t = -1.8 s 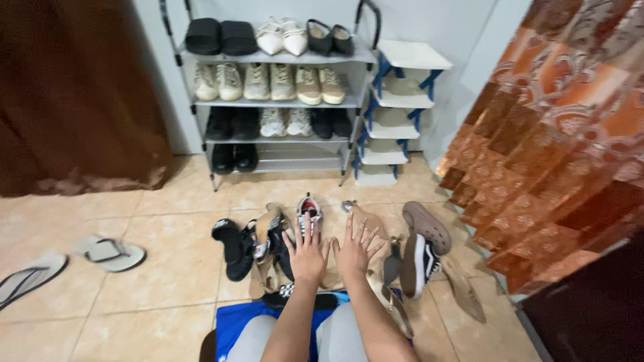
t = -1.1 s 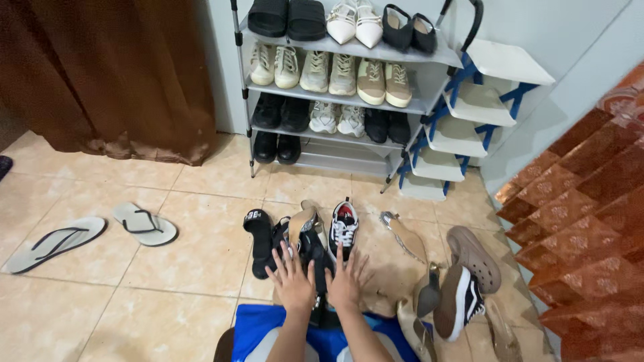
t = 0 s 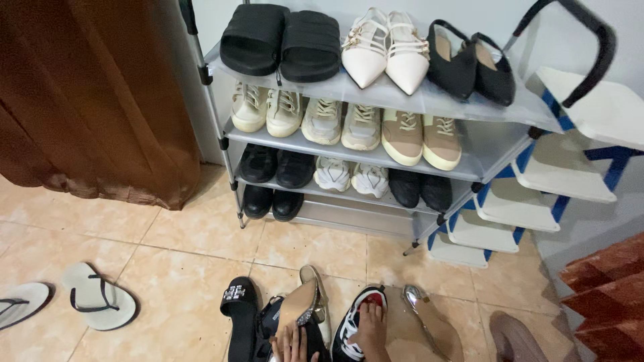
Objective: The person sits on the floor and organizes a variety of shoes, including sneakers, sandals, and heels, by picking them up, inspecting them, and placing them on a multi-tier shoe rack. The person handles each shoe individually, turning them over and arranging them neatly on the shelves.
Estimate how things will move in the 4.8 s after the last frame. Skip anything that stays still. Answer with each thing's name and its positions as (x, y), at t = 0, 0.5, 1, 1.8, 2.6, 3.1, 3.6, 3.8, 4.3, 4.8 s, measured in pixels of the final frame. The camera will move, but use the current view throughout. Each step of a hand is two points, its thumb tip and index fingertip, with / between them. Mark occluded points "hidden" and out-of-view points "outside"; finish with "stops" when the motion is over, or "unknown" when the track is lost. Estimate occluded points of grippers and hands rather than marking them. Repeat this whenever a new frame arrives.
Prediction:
black and white lace-up sneaker: (359, 320) (375, 344) outside outside hidden hidden hidden hidden hidden outside
left hand: (323, 343)/(304, 319) outside/(291, 326) outside/(287, 335) outside/(319, 354) outside outside outside outside unknown
right hand: (350, 342)/(363, 306) (373, 337)/(367, 314) outside outside outside outside unknown

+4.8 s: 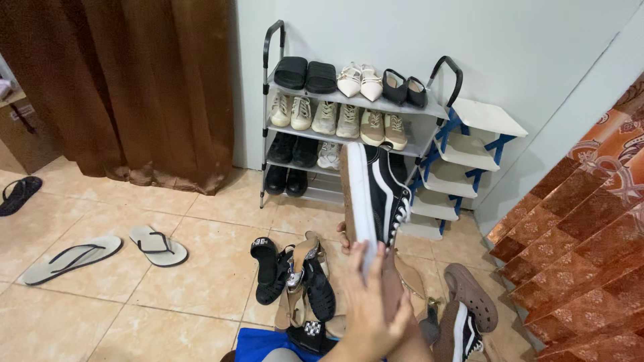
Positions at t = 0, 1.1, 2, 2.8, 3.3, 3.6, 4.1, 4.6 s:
black and white lace-up sneaker: (374, 201) (331, 231) (325, 194) (317, 185) stops
left hand: (405, 296)/(378, 247) (321, 247)/(308, 244) (329, 233)/(318, 232) (316, 221)/(307, 219) (311, 250)/(298, 238) (309, 266)/(295, 248) (321, 268)/(311, 246) (384, 286)/(378, 256)
right hand: (379, 228)/(354, 227) (337, 280)/(340, 277) (332, 228)/(331, 233) (322, 198)/(325, 203) (323, 242)/(333, 234) (329, 267)/(339, 254) (345, 272)/(356, 250) (404, 288)/(420, 267)

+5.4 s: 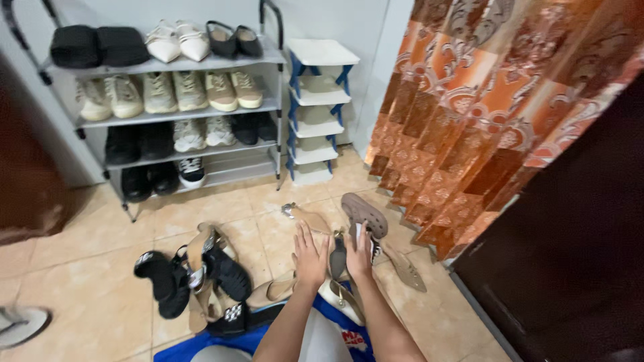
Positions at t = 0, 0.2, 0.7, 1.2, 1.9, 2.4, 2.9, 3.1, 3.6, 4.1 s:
beige woven heeled mule: (338, 256) (338, 256) (338, 256) (338, 256) (338, 256) (338, 256) (338, 238) (299, 243) (236, 191) (192, 158)
left hand: (329, 239)/(302, 221) (311, 246)/(289, 224) (205, 270)/(166, 260) (227, 268)/(195, 256) (320, 260)/(299, 242) (280, 269)/(259, 257) (258, 255)/(241, 240) (252, 258)/(235, 243) (183, 191)/(182, 184) (181, 162)/(189, 154)
right hand: (347, 236)/(367, 220) (311, 240)/(326, 220) (224, 279)/(224, 244) (247, 273)/(247, 243) (337, 266)/(344, 241) (326, 264)/(341, 245) (305, 246)/(316, 245) (293, 235)/(292, 236) (251, 207)/(236, 203) (204, 197)/(219, 160)

